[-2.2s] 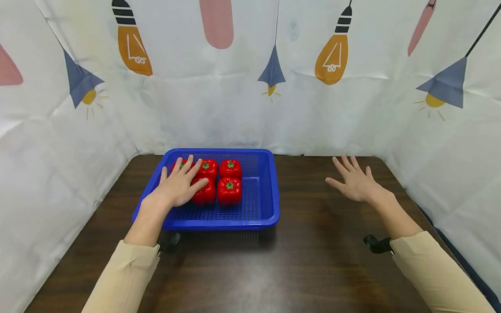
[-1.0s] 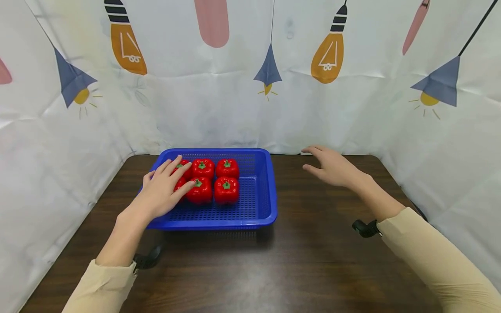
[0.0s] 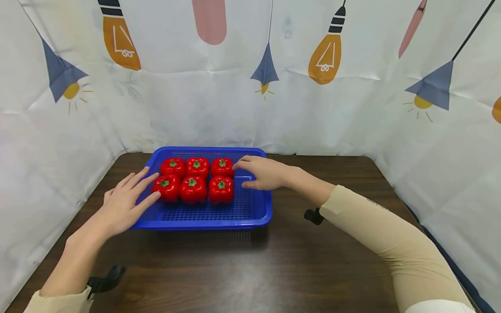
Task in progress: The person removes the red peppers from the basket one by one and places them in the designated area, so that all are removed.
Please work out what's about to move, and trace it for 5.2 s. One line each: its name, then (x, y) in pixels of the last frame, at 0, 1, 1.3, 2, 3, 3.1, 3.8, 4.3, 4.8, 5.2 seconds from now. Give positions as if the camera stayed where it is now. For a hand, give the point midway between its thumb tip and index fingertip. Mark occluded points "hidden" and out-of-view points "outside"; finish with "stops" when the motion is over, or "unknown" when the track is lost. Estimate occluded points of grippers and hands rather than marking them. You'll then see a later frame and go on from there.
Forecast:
red bell pepper: (221, 190) (220, 190) (220, 191) (220, 191) (234, 179) (236, 177) (261, 162) (285, 155) (292, 160) (290, 168)
left hand: (148, 186) (130, 200) stops
right hand: (229, 179) (210, 190) (208, 192) (212, 192) (225, 179) (227, 178) (254, 162) (278, 155) (287, 160) (284, 166)

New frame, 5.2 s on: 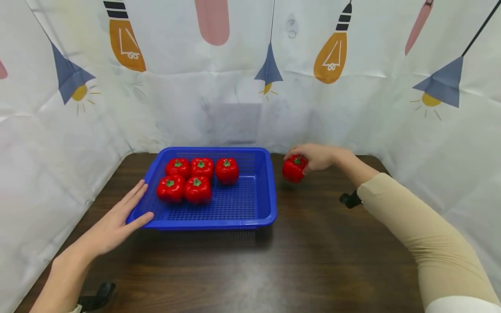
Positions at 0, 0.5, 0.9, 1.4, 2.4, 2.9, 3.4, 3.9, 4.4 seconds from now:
right hand: (289, 166) (285, 168) (284, 166) (283, 164) (280, 163) (273, 153) (247, 154) (227, 165) (219, 170)

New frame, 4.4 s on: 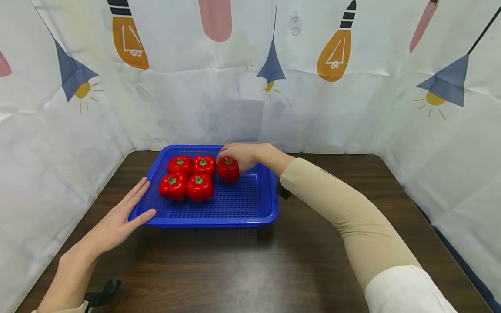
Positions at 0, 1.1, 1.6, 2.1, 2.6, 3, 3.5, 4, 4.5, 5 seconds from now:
red bell pepper: (229, 170) (233, 171) (243, 161) (259, 155) (281, 154) (301, 156) (319, 159) (324, 170) (321, 172) (319, 173)
right hand: (221, 168) (224, 170) (233, 161) (251, 155) (274, 154) (293, 155) (313, 159) (319, 169) (316, 171) (314, 172)

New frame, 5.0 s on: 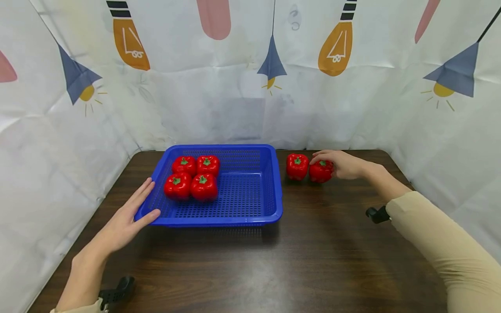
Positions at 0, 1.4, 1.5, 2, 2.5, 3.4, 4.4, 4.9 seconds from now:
right hand: (317, 169) (296, 149) (292, 149) (254, 156) (225, 171) (193, 185) (196, 191) (201, 184)

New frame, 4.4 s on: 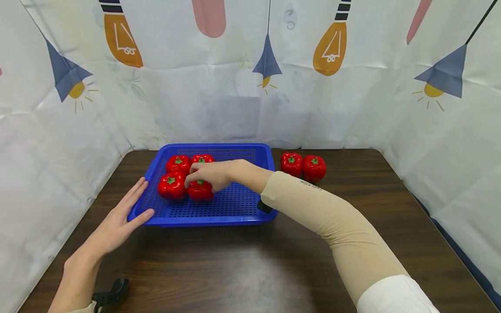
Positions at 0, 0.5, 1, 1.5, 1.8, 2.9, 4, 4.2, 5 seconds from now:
red bell pepper: (200, 189) (204, 186) (217, 177) (237, 173) (248, 168) (309, 151) (340, 153) (339, 157) (334, 165)
right hand: (191, 191) (196, 184) (210, 176) (231, 171) (242, 168) (305, 151) (338, 149) (336, 155) (327, 164)

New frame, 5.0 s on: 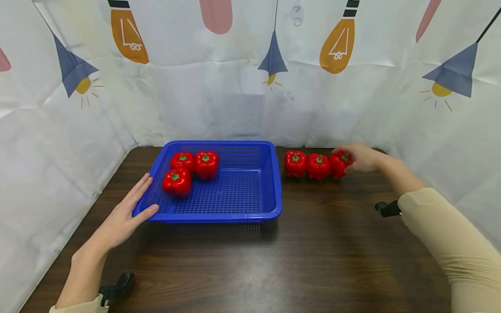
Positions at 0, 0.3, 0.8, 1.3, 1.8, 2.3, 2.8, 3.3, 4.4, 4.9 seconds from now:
right hand: (332, 163) (331, 163) (331, 162) (331, 157) (313, 146) (276, 140) (243, 144) (216, 152) (193, 169) (197, 168)

